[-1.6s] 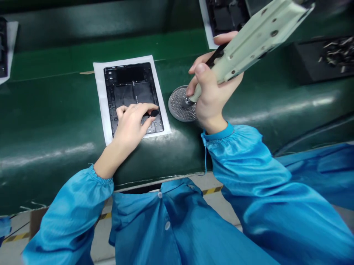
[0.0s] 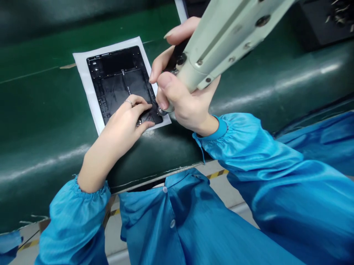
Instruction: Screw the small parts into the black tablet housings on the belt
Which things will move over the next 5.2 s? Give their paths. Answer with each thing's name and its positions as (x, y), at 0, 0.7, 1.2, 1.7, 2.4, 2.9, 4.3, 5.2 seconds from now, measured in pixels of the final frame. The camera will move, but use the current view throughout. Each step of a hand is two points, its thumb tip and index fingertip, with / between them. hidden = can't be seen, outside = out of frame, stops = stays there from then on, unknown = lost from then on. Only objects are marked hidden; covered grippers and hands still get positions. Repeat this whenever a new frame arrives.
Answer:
pale green electric screwdriver: (224, 40) (208, 59) hidden hidden (246, 13) (247, 11) (241, 35) (207, 59)
left hand: (151, 122)/(155, 110) (151, 124)/(155, 110) (152, 123)/(155, 111) (146, 115)/(153, 107) (146, 115)/(151, 110) (146, 115)/(150, 111) (146, 116)/(151, 111) (150, 117)/(154, 113)
right hand: (179, 73)/(168, 41) (180, 82)/(168, 49) unknown

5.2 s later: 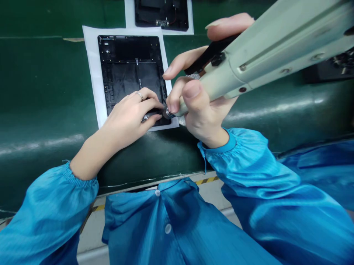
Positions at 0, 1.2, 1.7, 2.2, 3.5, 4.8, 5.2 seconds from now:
pale green electric screwdriver: (277, 52) (289, 55) (268, 55) (257, 46) (285, 32) outside outside
black tablet housing on white sheet: (134, 81) (134, 81) (134, 81) (134, 81) (96, 69) outside outside
black tablet housing on white sheet: (161, 13) (161, 13) (161, 13) (161, 13) (161, 13) outside outside
left hand: (157, 115)/(162, 112) (162, 121)/(163, 119) (160, 126)/(164, 112) (159, 124)/(163, 110) (47, 85)/(17, 83) (81, 39)/(87, 41) (103, 38)/(102, 33)
right hand: (188, 87)/(216, 38) (206, 83)/(214, 33) (206, 83)/(183, 80) (165, 79)/(182, 63) (198, 69)/(227, 19) outside (256, 8)/outside

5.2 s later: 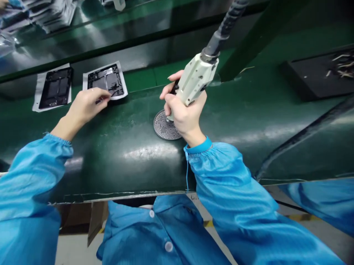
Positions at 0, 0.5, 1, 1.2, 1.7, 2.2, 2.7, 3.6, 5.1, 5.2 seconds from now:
pale green electric screwdriver: (194, 81) (193, 82) (194, 85) (192, 84) (192, 85) (191, 85) (191, 89) (166, 108) (169, 107) (165, 109)
black tablet housing on white sheet: (106, 82) (119, 121) (122, 123) stops
small black part: hidden hidden hidden hidden hidden (141, 131) (145, 135) (143, 133) (150, 142) (150, 142)
left hand: (109, 101)/(111, 97) (128, 150)/(136, 145) (134, 133)/(138, 129) (136, 134)/(137, 124) (138, 132)/(143, 128) (137, 133)/(147, 126) (144, 139)/(148, 130) (140, 134)/(150, 126) (150, 143)/(150, 140) (150, 143)/(151, 140)
right hand: (163, 92)/(169, 81) (166, 98)/(171, 84) (166, 98)/(172, 85) (166, 101)/(171, 86) (168, 103)/(175, 86) (167, 101)/(172, 88) (166, 92)/(173, 80) (151, 117)/(154, 101) stops

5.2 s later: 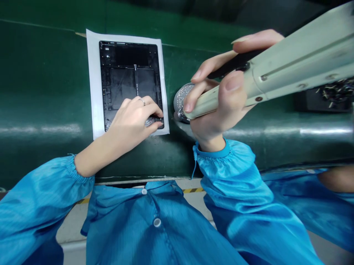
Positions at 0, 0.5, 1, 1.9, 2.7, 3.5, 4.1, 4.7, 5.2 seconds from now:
pale green electric screwdriver: (290, 65) (285, 70) (283, 71) (247, 78) (245, 73) (249, 63) (315, 39) (303, 37) (305, 35)
left hand: (158, 122)/(159, 118) (165, 127)/(164, 126) (164, 125)/(165, 123) (156, 117)/(164, 109) (156, 117)/(161, 109) (155, 118)/(160, 115) (155, 120)/(160, 120) stops
right hand: (232, 80)/(239, 49) (241, 75)/(241, 56) (233, 73)/(232, 54) (189, 91)/(206, 65) (178, 93)/(198, 67) (173, 92)/(196, 52) (254, 51)/(282, 20) (247, 50)/(268, 21) (242, 51)/(274, 9)

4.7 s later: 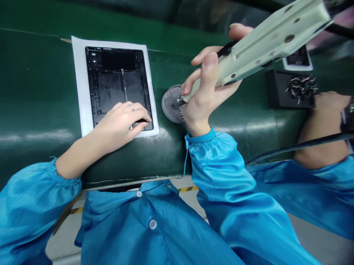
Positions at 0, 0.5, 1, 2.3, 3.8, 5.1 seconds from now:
pale green electric screwdriver: (260, 46) (262, 44) (274, 51) (203, 86) (211, 80) (209, 82)
left hand: (146, 123)/(149, 124) (144, 121)/(150, 124) (139, 120)/(150, 123) (140, 118)/(151, 119) (142, 118)/(151, 121) (144, 119)/(154, 119)
right hand: (218, 57)/(233, 32) (214, 57)/(237, 22) (234, 52)/(258, 26) (162, 100)/(179, 66) (168, 103)/(195, 61) (163, 95)/(186, 64)

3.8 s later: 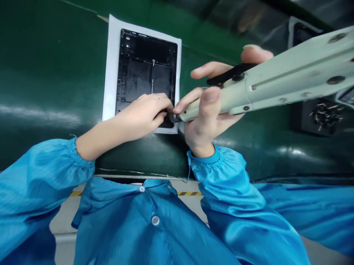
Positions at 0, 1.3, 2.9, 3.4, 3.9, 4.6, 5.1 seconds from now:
pale green electric screwdriver: (279, 79) (281, 81) (351, 41) (334, 46) (318, 50) (315, 53) (305, 59)
black tablet housing on white sheet: (147, 78) (147, 78) hidden (139, 64) (135, 38) (136, 42) (136, 37)
right hand: (219, 98)/(254, 56) (211, 88)/(249, 57) (284, 56)/(290, 33) (260, 53)/(284, 37) (249, 59)/(276, 40) (248, 56)/(270, 43) (244, 59)/(265, 45)

